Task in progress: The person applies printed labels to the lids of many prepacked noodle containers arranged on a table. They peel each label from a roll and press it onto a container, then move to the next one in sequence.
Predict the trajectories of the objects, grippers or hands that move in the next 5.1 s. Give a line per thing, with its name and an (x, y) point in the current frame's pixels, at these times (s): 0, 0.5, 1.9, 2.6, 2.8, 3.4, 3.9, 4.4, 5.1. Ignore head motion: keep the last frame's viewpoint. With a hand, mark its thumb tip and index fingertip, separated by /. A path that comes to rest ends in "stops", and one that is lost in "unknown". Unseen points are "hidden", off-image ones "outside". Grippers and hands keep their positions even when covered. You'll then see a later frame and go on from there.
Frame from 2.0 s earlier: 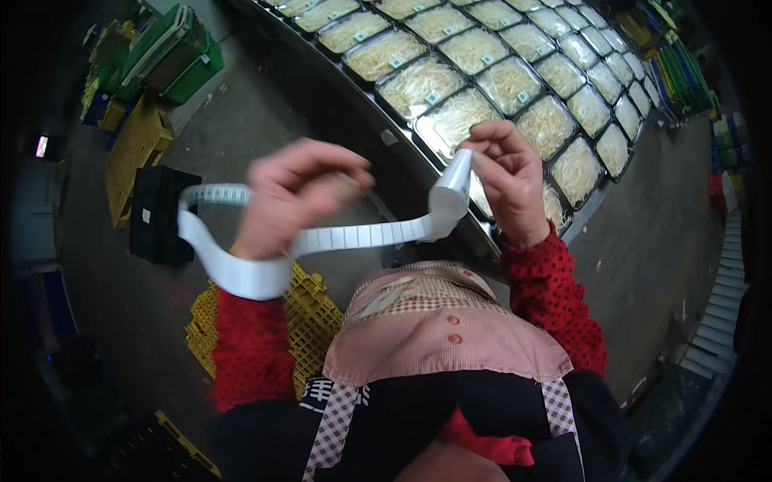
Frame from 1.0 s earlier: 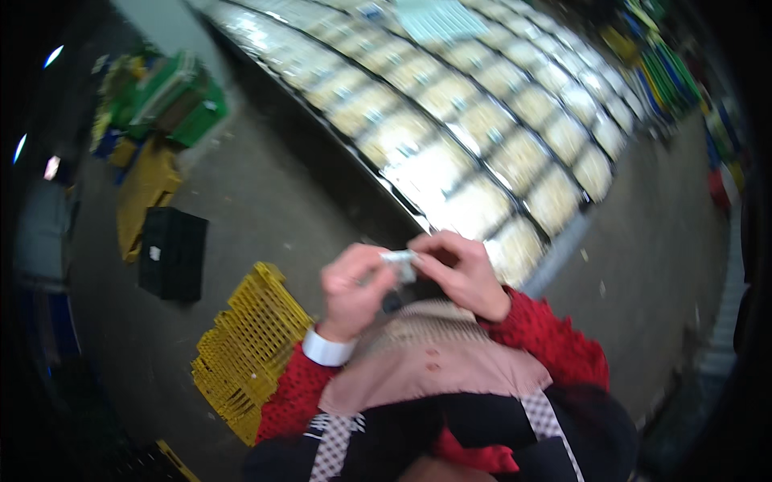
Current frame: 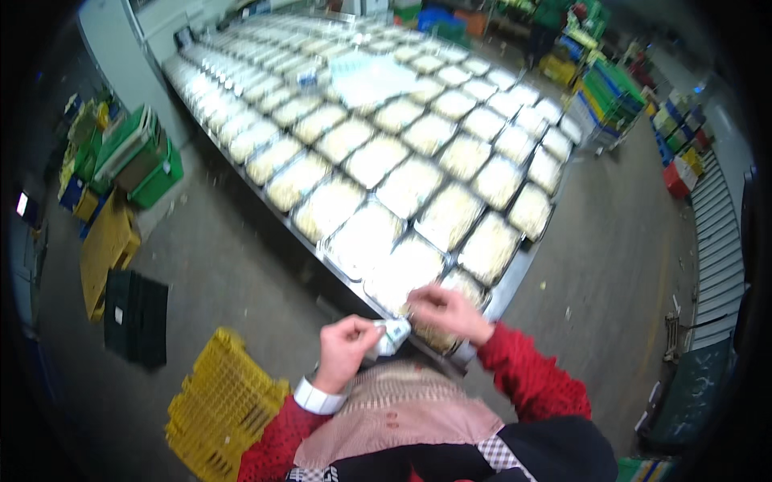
long white strip of printed labels: (391, 336) (413, 342) (477, 348) (508, 367) (535, 347) (534, 280) (563, 254) (549, 226) (551, 218)
small green and white label: hidden (469, 329) (463, 314) stops
small green and white label: hidden hidden hidden (498, 354) (529, 262) (514, 255) (501, 249) stops
small green and white label: hidden hidden hidden hidden hidden (525, 263) (556, 210) (542, 207) (546, 208)
left hand: (380, 329)/(377, 335) (420, 335)/(417, 334) (471, 348)/(468, 347) (498, 363)/(498, 364) (524, 350)/(524, 351) (528, 283)/(527, 284) (561, 250)/(558, 253) (545, 225)/(543, 226) (544, 218)/(544, 220)
right hand: (416, 312)/(412, 295) (448, 329)/(448, 319) (477, 209)/(479, 208) (513, 352)/(506, 347) (521, 276)/(522, 274) (543, 268)/(529, 260) (556, 210)/(557, 208) (549, 207)/(541, 195) (510, 174)/(510, 171)

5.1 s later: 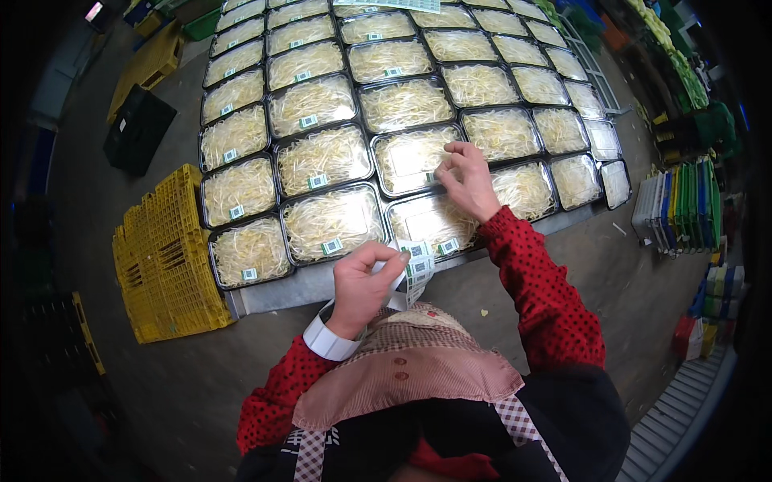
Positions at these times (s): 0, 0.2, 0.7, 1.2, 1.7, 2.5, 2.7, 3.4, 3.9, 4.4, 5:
long white strip of printed labels: (415, 265) (403, 250) (393, 237) (389, 250) (445, 264) (557, 220) (593, 238) (623, 289) (669, 279) (682, 264) (682, 253)
small green and white label: (434, 176) (429, 179) hidden hidden hidden (450, 181) (450, 181) hidden hidden hidden hidden
small green and white label: hidden hidden (394, 209) (406, 125) (403, 122) (403, 122) (403, 122) hidden hidden hidden hidden
left hand: (404, 258)/(401, 260) (392, 243)/(389, 245) (394, 227)/(387, 230) (386, 247)/(379, 251) (442, 268)/(440, 262) (551, 220)/(549, 216) (592, 239)/(590, 236) (626, 281)/(625, 279) (673, 272)/(671, 271) (684, 259)/(683, 259) (685, 248)/(684, 250)
right hand: (440, 174)/(445, 169) (434, 175)/(440, 164) (408, 208)/(409, 202) (411, 121)/(418, 102) (458, 265)/(452, 243) (581, 216)/(576, 198) (667, 250)/(670, 238) unknown

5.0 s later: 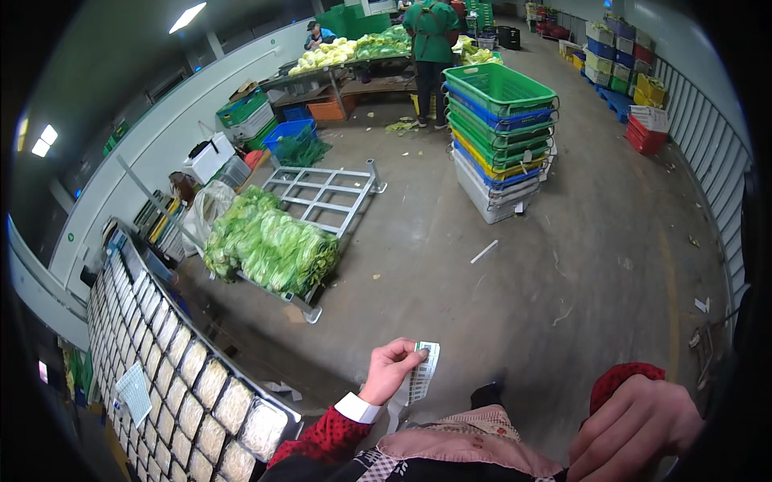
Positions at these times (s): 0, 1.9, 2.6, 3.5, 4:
long white strip of printed labels: (423, 368) (601, 104) (591, 74) (556, 48) (539, 38)
left hand: (423, 353)/(425, 354) (599, 100)/(599, 101) (589, 71)/(590, 73) (554, 46)/(554, 47) (537, 36)/(537, 37)

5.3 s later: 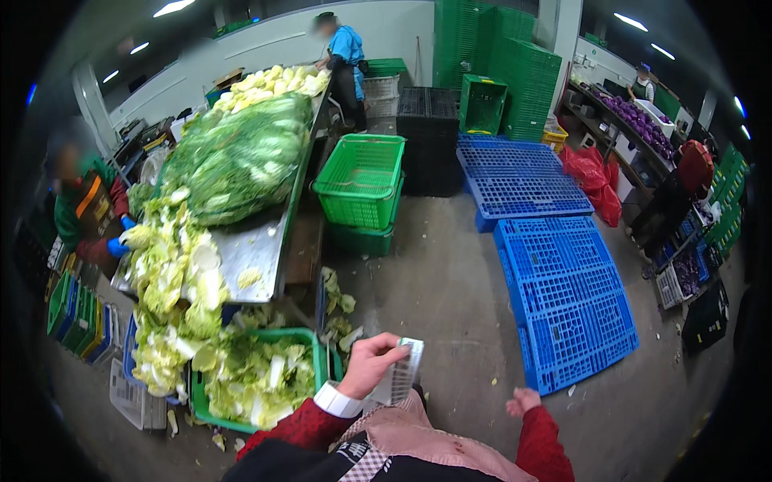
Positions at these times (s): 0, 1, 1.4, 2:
long white strip of printed labels: (403, 366) (462, 108) (467, 85) (489, 66)
left hand: (407, 350)/(408, 350) (461, 103)/(462, 103) (467, 82)/(468, 82) (487, 66)/(488, 65)
right hand: (513, 392)/(510, 395) (512, 205)/(512, 208) (519, 182)/(521, 186) (522, 152)/(521, 157)

